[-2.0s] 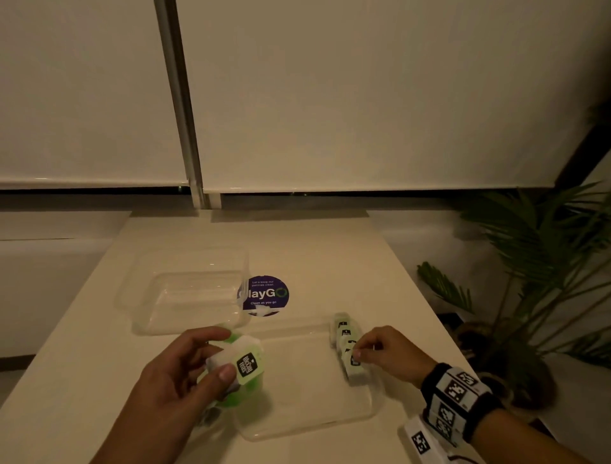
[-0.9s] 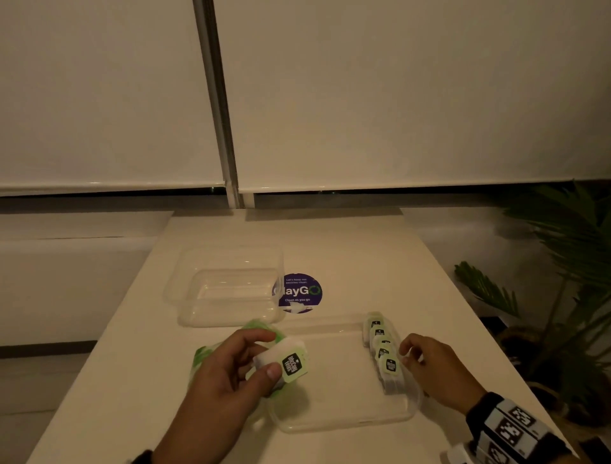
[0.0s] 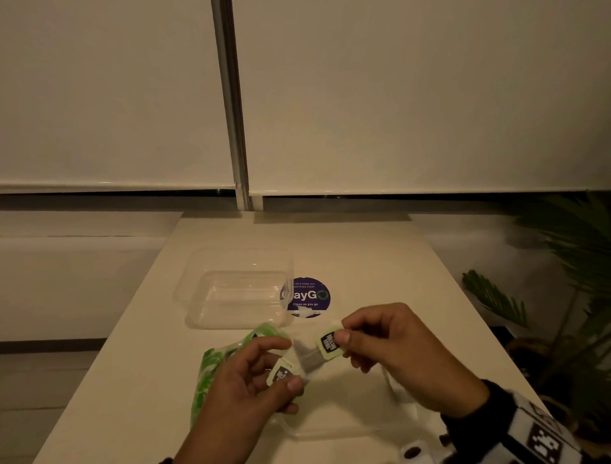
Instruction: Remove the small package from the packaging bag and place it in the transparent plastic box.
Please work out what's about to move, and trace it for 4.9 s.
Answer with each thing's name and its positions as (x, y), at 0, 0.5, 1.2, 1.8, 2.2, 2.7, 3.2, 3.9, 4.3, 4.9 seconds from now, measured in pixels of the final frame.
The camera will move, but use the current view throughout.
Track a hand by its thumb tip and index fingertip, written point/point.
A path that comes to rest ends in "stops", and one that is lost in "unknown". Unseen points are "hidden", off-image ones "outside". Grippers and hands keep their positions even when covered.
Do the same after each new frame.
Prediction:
tea bag with green tag: (321, 349) (363, 346) (361, 332) hidden hidden hidden hidden hidden hidden hidden
tea bag with green tag: (284, 373) (282, 374) (292, 370) (296, 370) (309, 352) (309, 314) (324, 330) (341, 316) (333, 351) (329, 379)
left hand: (304, 396)/(295, 351) (286, 402)/(283, 366) (298, 394)/(293, 358) (309, 406)/(295, 356) (297, 384)/(286, 372) (301, 317)/(306, 308) (310, 351)/(314, 344) (315, 393)/(328, 394) (316, 372)/(330, 400) (298, 348)/(313, 341)
right hand: (336, 335)/(330, 339) (362, 337)/(365, 336) (363, 316)/(361, 306) (310, 358)/(310, 361) (318, 336)/(321, 345) (315, 315)/(307, 318) (320, 325)/(306, 323) (336, 307)/(324, 316) (321, 341)/(311, 352) (306, 366)/(307, 381)

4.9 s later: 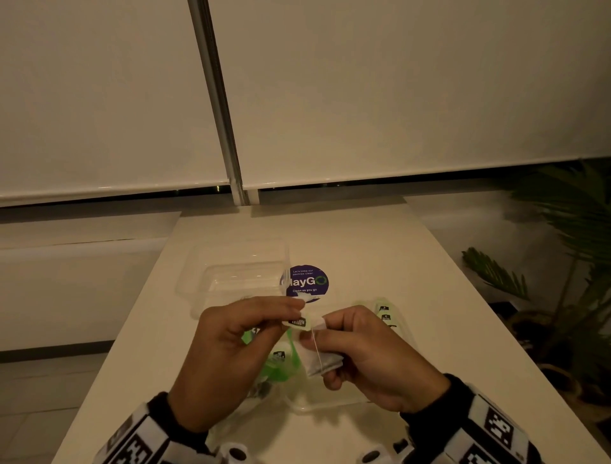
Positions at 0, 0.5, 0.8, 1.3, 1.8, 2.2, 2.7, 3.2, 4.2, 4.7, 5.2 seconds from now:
green and clear packaging bag: (263, 368) (263, 368) (263, 368) (263, 368) (263, 368) (263, 368) (263, 368) (263, 368) (263, 368) (225, 375) (229, 371)
tea bag with green tag: (318, 348) (317, 350) (319, 351) (305, 346) (322, 326) (401, 358) (402, 365) (401, 362) (394, 351) stops
left hand: (287, 322)/(301, 314) (281, 330)/(301, 323) (296, 336)/(314, 326) (302, 336)/(301, 308) (306, 331)/(299, 298) (298, 356)/(300, 347) (297, 368)/(306, 361) (298, 371)/(309, 363) (269, 342)/(275, 338) (216, 367)/(218, 354) (218, 373)/(220, 359)
right hand: (297, 340)/(298, 352) (296, 345)/(299, 353) (294, 349)/(292, 356) (298, 346)/(293, 342) (328, 308)/(323, 306) (406, 353)/(407, 352) (409, 350)/(397, 338) (395, 380)/(402, 342) (377, 341)/(392, 335) (276, 354)/(300, 358) (280, 338)/(277, 341)

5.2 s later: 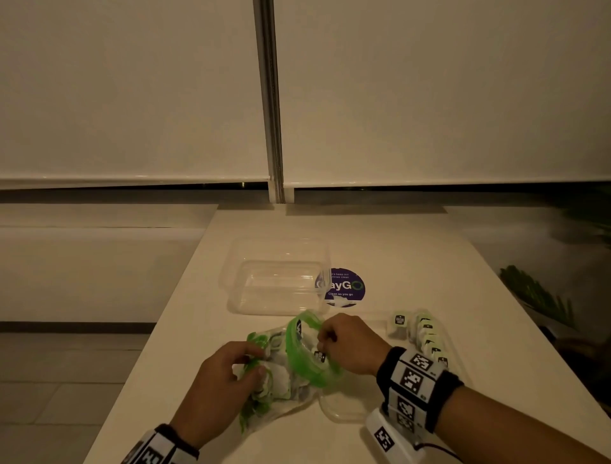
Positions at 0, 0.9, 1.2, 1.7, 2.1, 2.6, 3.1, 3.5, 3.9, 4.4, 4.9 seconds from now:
green and clear packaging bag: (284, 371) (319, 356) (319, 356) (319, 356) (319, 356) (319, 356) (319, 356) (319, 356) (319, 356) (319, 356) (300, 362)
tea bag with green tag: (322, 357) (345, 358) (334, 323) (401, 312) (402, 331) (398, 326) (398, 326) (398, 326) (398, 326) (398, 326) hidden
tea bag with green tag: hidden (326, 362) (316, 330) (297, 349) (308, 368) (323, 357) (338, 354) (408, 331) stops
left hand: (260, 370)/(263, 356) (351, 362)/(360, 359) (328, 328)/(342, 325) (326, 364)/(325, 352) (340, 387)/(335, 375) (326, 360)/(338, 336) (348, 378)/(344, 304) (329, 397)/(330, 338) (323, 396)/(329, 354) (315, 387)/(319, 349) (272, 375)/(275, 352)
right hand: (321, 342)/(317, 343) (351, 342)/(344, 344) (349, 320)/(346, 321) (408, 303)/(416, 309) (408, 321)/(408, 321) (387, 305)/(396, 313) (337, 346)/(346, 362) (409, 330)/(414, 327) (415, 323)/(415, 325) (410, 306)/(404, 304) (317, 354)/(323, 343)

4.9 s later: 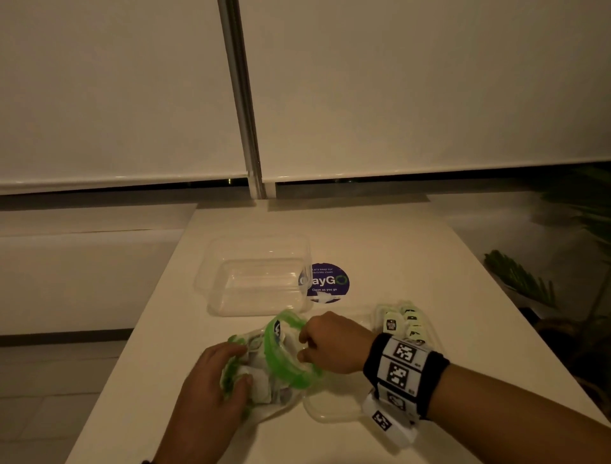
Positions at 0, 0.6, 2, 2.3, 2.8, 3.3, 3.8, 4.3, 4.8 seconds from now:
tea bag with green tag: hidden hidden (333, 322) (326, 335) (329, 324) (396, 339) (400, 342) (400, 342) hidden
tea bag with green tag: hidden hidden hidden hidden (312, 360) (307, 366) (320, 362) (372, 341) (400, 345)
left hand: (250, 379)/(251, 356) (252, 388)/(255, 352) (319, 366)/(305, 309) (332, 346)/(334, 333) (329, 389)/(322, 348) (309, 379)/(313, 355) (318, 375)/(323, 347) (317, 383)/(313, 345) (324, 396)/(329, 369)
right hand: (298, 354)/(305, 342) (287, 331)/(286, 329) (342, 306)/(347, 316) (335, 320)/(334, 324) (340, 306)/(338, 307) (397, 329)/(397, 333) (373, 311)/(369, 312) (375, 332)/(373, 330) (400, 330)/(395, 327)

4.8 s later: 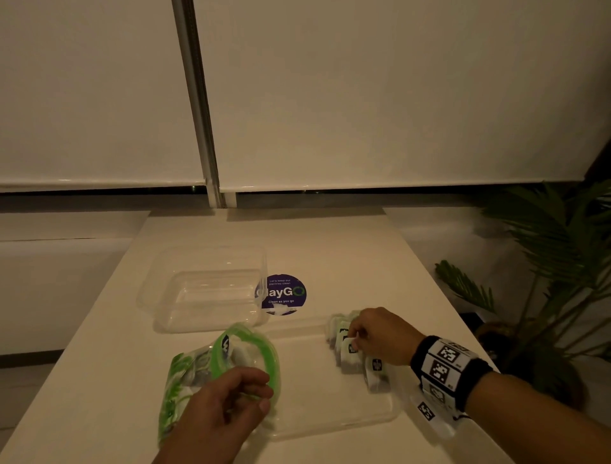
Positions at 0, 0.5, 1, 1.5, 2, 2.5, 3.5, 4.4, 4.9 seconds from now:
green and clear packaging bag: (216, 376) (216, 376) (216, 376) (216, 376) (216, 376) (199, 392) (200, 398) (207, 396) (214, 398)
left hand: (268, 415)/(274, 386) (206, 380)/(204, 371) (186, 397)/(192, 385) (189, 397)/(194, 389) (193, 395)/(197, 389) (183, 393)/(187, 375) (183, 404)/(187, 380) stops
right hand: (352, 340)/(348, 338) (314, 335)/(306, 329) (342, 342)/(330, 324) (331, 357)/(323, 330) (321, 361)/(334, 351) (275, 349)/(268, 338) (239, 374)/(232, 372) (239, 371)/(233, 360) (265, 352)/(264, 345)

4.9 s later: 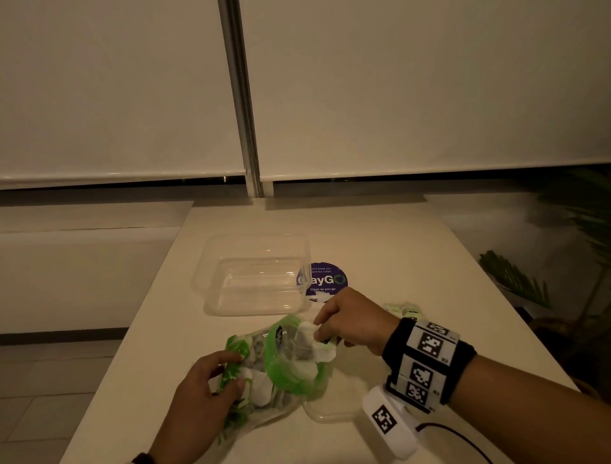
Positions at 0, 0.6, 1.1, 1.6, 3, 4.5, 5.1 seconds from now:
green and clear packaging bag: (272, 378) (283, 362) stops
tea bag with green tag: (315, 342) (345, 331) (342, 310) (360, 301) (417, 359) (407, 347) hidden
tea bag with green tag: hidden hidden hidden (376, 400) (376, 400) (393, 305) (407, 356)
white tea bag: hidden (327, 335) (330, 341) (332, 341) (316, 349) (329, 360) (326, 374)
left hand: (241, 383)/(243, 362) (313, 342)/(301, 303) (333, 345)/(334, 337) (330, 347)/(334, 337) (312, 340)/(323, 338) (338, 350)/(338, 350) (319, 371)/(333, 372)
right hand: (315, 338)/(314, 331) (335, 319)/(329, 311) (333, 296)/(330, 296) (349, 295)/(341, 292) (417, 342)/(422, 348) (398, 290)/(390, 291) (399, 341)/(399, 342)

